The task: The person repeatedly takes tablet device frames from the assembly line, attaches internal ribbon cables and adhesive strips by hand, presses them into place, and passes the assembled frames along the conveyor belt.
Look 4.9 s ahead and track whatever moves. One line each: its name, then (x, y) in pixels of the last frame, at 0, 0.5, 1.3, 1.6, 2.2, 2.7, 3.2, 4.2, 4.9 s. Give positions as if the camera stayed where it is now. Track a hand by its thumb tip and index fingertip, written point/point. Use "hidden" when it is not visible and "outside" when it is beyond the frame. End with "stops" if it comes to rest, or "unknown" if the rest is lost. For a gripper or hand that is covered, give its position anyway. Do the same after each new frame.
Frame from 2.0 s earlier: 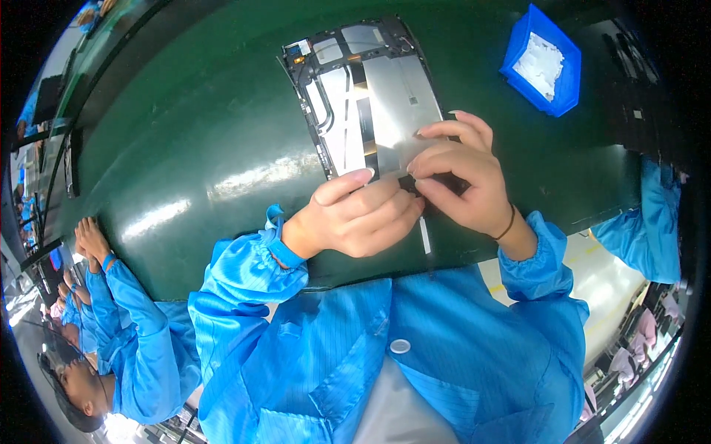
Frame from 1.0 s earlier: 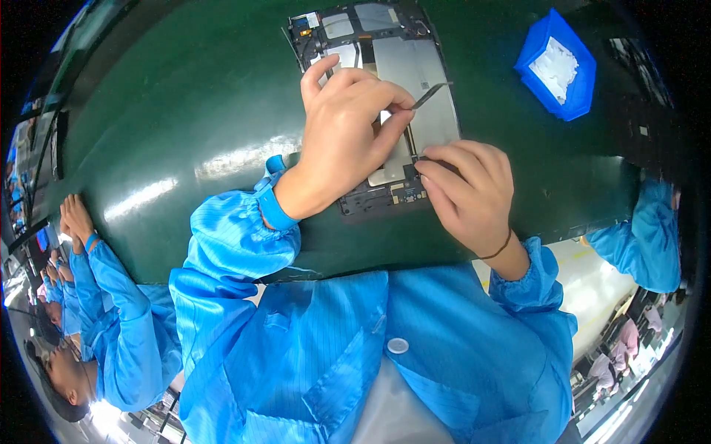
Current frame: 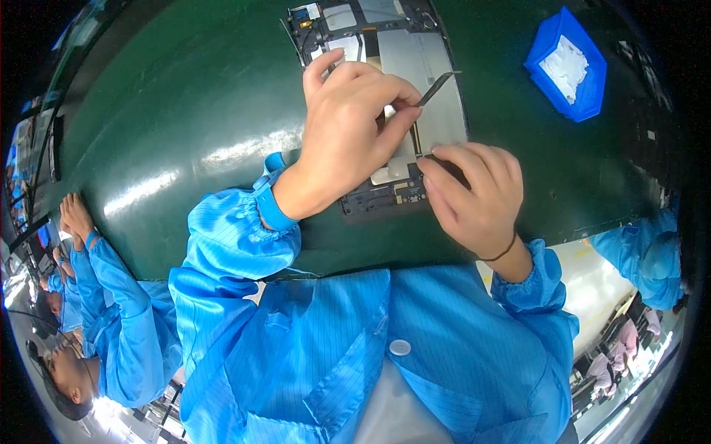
black tablet frame with silver plate: (383, 109) (383, 109) (383, 109) (383, 109) (383, 97) (382, 93) (368, 80) (385, 74) (334, 49)
narrow black ribbon cable: (419, 108) (416, 107) (414, 111) (406, 90) (406, 88) (412, 63) stops
left hand: (409, 112)/(410, 103) (408, 114)/(405, 103) (404, 111)/(400, 99) (399, 102)/(398, 63) (366, 83)/(340, 37) (334, 148)/(303, 97) (318, 127)/(290, 84) (340, 116)/(305, 68) (324, 114)/(330, 77)

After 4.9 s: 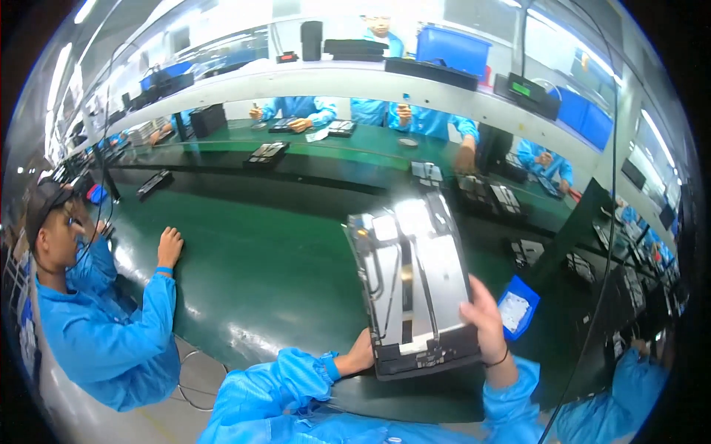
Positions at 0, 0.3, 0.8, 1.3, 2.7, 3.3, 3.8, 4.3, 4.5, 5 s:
black tablet frame with silver plate: (413, 286) (397, 282) (428, 285) (404, 107) (415, 56) (432, 55) hidden hidden hidden hidden
black tablet frame with silver plate: hidden hidden hidden hidden hidden (479, 245) (479, 245) (479, 245) (479, 245) (468, 257)
left hand: (382, 325)/(391, 310) (398, 335)/(403, 324) (406, 386)/(416, 382) (418, 393)/(426, 394) (421, 394)/(431, 394) (417, 395)/(427, 395) (415, 401)/(425, 401) (421, 405)/(433, 404) (425, 407)/(436, 405) (433, 410)/(442, 407)
right hand: (463, 310)/(461, 277) (462, 287)/(449, 255) (470, 293)/(460, 268) (454, 87)/(436, 86) (470, 33)/(476, 27) (404, 260)/(401, 257) (404, 298)/(397, 298) (434, 220)/(430, 212) (451, 191)/(449, 185) (473, 244)/(479, 235)

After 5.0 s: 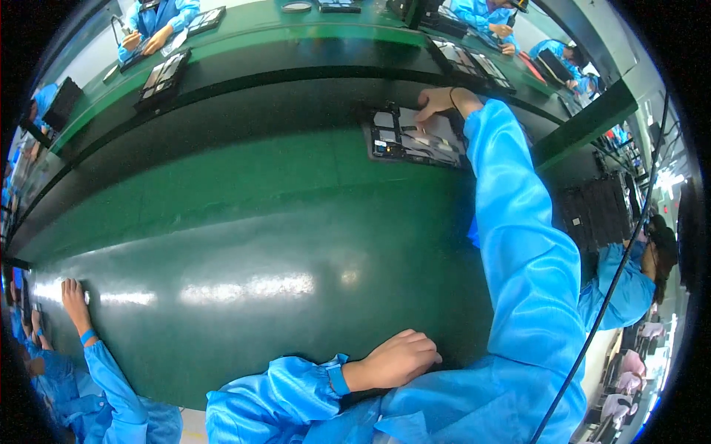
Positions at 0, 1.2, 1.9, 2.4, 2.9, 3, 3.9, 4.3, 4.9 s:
black tablet frame with silver plate: (417, 137) (375, 253) (385, 281) stops
left hand: (430, 368)/(439, 362) (342, 327)/(314, 279) (359, 324)/(346, 288) (368, 336)/(377, 339) (362, 341)/(374, 340) (362, 342)/(374, 341) (375, 288)/(376, 280) (367, 279)/(371, 244) (392, 324)/(407, 321)
right hand: (422, 120)/(426, 105) (393, 230)/(398, 202) (417, 280)/(425, 243) (403, 311)/(398, 302) (387, 324)/(386, 318) (388, 317)/(388, 313) (409, 357)/(395, 332) (398, 309)/(387, 281) (411, 321)/(404, 314)

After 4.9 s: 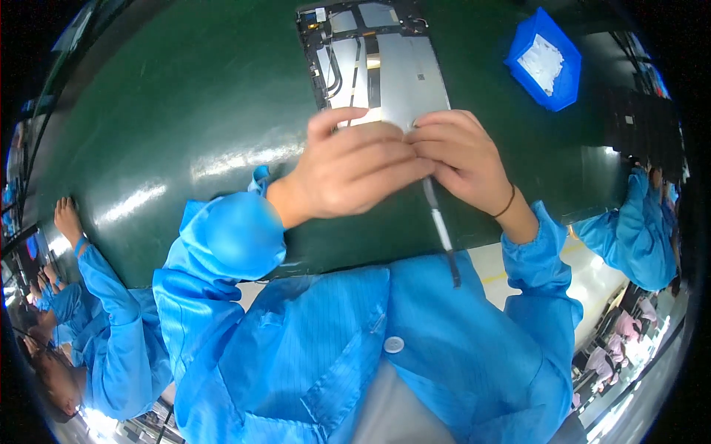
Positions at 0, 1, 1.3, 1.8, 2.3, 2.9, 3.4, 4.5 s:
narrow black ribbon cable: (434, 211) (432, 101) (414, 93) (408, 95) (405, 93) (403, 96) (404, 96) (398, 87)
left hand: (394, 158)/(416, 153) (411, 121)/(416, 115) (402, 105)/(401, 100) (399, 109)/(395, 101) (397, 108)/(393, 100) (394, 111)/(387, 105) (395, 112)/(387, 104) (393, 105)/(385, 44)
right hand: (424, 163)/(413, 150) (553, 60)/(555, 57) (561, 64)/(567, 65) (427, 168)/(423, 156) (424, 164)/(420, 152) (421, 162)/(421, 154) (422, 162)/(422, 154) (415, 180)/(413, 156)

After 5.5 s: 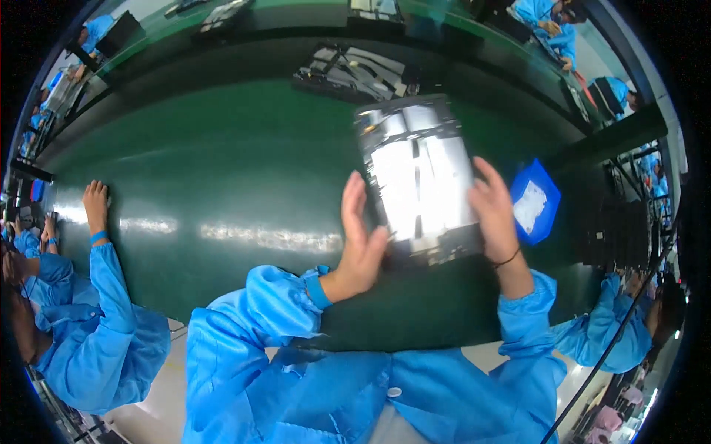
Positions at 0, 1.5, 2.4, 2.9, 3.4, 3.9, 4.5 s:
black tablet frame with silver plate: (420, 181) (335, 116) stops
black tablet frame with silver plate: (353, 73) (407, 180) (406, 244) stops
narrow black ribbon cable: hidden (427, 230) (427, 230) (427, 230) (427, 230) (427, 230) (419, 278)
left hand: (383, 229)/(357, 180) (399, 259)/(354, 203) (377, 297)/(386, 302) (372, 318)/(384, 317) (391, 254)/(392, 244) (391, 253)/(399, 241) (407, 285)/(415, 271)
right hand: (470, 190)/(474, 158) (451, 195)/(452, 172) (398, 292)/(400, 281) (408, 281)/(410, 278) (516, 221)/(522, 209) (408, 300)/(403, 270) (422, 288)/(425, 282)

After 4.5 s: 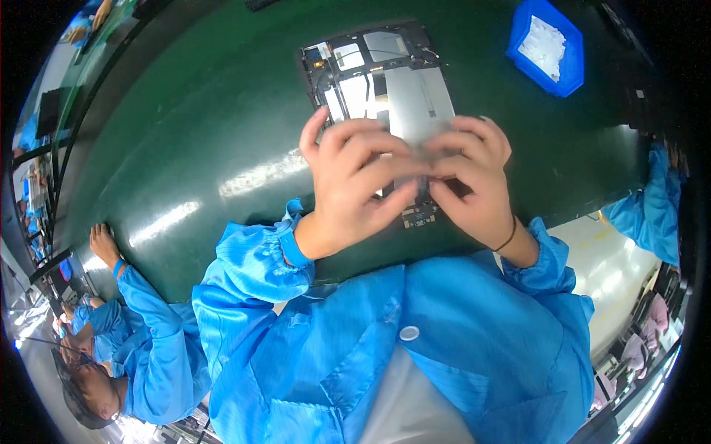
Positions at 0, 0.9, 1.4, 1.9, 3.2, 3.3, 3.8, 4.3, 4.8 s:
black tablet frame with silver plate: (383, 117) (383, 117) (383, 117) (383, 117) (383, 117) (383, 117) (383, 117) (377, 120) (379, 40)
narrow black ribbon cable: (423, 166) (420, 137) (418, 134) (419, 135) (417, 137) (418, 137) (412, 130) stops
left hand: (410, 180)/(412, 161) (407, 151)/(407, 148) (410, 147)/(405, 141) (410, 146)/(405, 140) (407, 147)/(403, 140) (408, 146)/(404, 140) (403, 144)/(397, 105) (379, 147)/(327, 86) (348, 132)/(307, 92)
right hand: (434, 178)/(435, 169) (552, 68)/(558, 60) (436, 203)/(434, 189) (436, 202)/(435, 191) (434, 201)/(432, 190) (433, 201)/(432, 190) (430, 208)/(431, 194) (435, 152)/(445, 100) (436, 33)/(435, 4)

